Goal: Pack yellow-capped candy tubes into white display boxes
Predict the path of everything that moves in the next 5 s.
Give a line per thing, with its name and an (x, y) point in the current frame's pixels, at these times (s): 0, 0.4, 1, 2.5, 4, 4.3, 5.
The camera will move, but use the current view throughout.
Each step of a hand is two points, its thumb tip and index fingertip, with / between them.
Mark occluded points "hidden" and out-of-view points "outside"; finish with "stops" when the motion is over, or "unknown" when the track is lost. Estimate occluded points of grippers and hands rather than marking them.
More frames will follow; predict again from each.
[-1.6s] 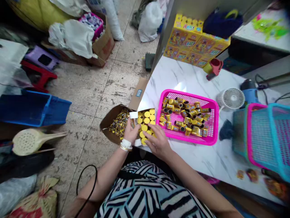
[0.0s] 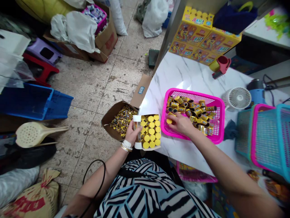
yellow-capped candy tube: (169, 121) (155, 127) hidden (148, 120) hidden hidden hidden
left hand: (142, 127)/(139, 119) (142, 125)/(141, 120) (143, 125)/(141, 120) (140, 124)/(140, 118) (139, 125)/(133, 120) (115, 121)/(123, 123) (131, 132)/(138, 130)
right hand: (169, 123)/(168, 119) (147, 135)/(148, 126) (150, 134)/(146, 125) (146, 122)/(149, 120) (174, 115)/(177, 111) (169, 140)/(168, 141) (159, 138)/(158, 129)

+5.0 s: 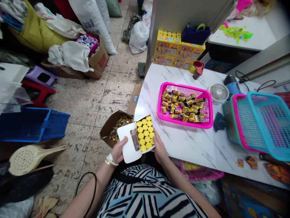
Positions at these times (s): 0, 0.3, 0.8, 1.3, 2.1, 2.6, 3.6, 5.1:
yellow display box of candy tubes: (144, 134) (156, 133) (154, 134) (156, 134) (158, 135) (161, 137) (165, 137) (164, 137)
left hand: (127, 135)/(134, 134) (144, 145)/(152, 141) (133, 141)/(133, 127) (144, 132)/(148, 132) (148, 136)/(147, 128) (152, 143)/(151, 130) (160, 138)/(159, 126) (161, 134)/(161, 128)
right hand: (154, 137)/(152, 129) (168, 128)/(164, 124) (157, 153)/(172, 138) (161, 148)/(166, 136) (168, 150)/(163, 145) (170, 151)/(169, 141) (168, 139)/(172, 129) (169, 136)/(168, 131)

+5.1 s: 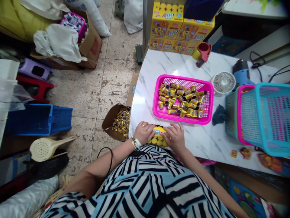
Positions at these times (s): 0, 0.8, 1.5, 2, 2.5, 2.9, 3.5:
yellow display box of candy tubes: (158, 136) (157, 136) (154, 136) (144, 130) (151, 24) outside outside
left hand: (155, 132)/(155, 127) (155, 127)/(153, 125) (147, 122)/(144, 126) (131, 107)/(132, 109) (133, 104)/(131, 101) (134, 105)/(132, 101) (137, 104)/(132, 100)
right hand: (163, 134)/(163, 129) (167, 129)/(166, 128) (161, 130)/(161, 129) (151, 132)/(146, 128) (153, 34)/(158, 20) outside (165, 85)/(166, 83)

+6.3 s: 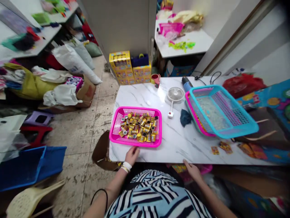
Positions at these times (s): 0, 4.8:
pink basket of candy tubes: (136, 127) (167, 156)
right hand: (184, 161)/(186, 161) (186, 180)/(189, 175)

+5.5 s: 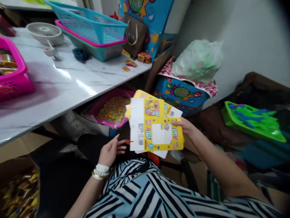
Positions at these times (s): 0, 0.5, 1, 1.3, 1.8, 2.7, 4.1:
stack of flat yellow box blanks: (156, 124) (180, 147) (181, 154) (181, 154) hidden hidden hidden
yellow and white windowed box blank: (155, 126) (183, 148) (178, 136) (174, 126) (99, 132) (36, 172) (53, 185)
left hand: (121, 141)/(121, 136) (145, 146)/(144, 144) (135, 140)/(133, 139) (127, 129)/(123, 122) (48, 145)/(22, 146) (27, 205)/(12, 186) outside/(9, 202)
right hand: (170, 125)/(166, 119) (189, 144)/(186, 144) unknown

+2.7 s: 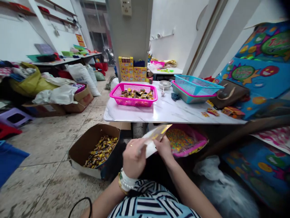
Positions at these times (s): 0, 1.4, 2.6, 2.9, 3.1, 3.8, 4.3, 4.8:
yellow and white windowed box blank: (154, 139) (135, 151) (145, 150) (152, 135) (147, 156) (149, 149) (152, 148) (148, 148)
left hand: (147, 149)/(146, 138) (122, 144)/(124, 142) (129, 160)/(133, 159) (123, 153)/(131, 153) (130, 166)/(132, 166) (137, 151)/(129, 147) (139, 144)/(137, 137) (138, 146)/(136, 135)

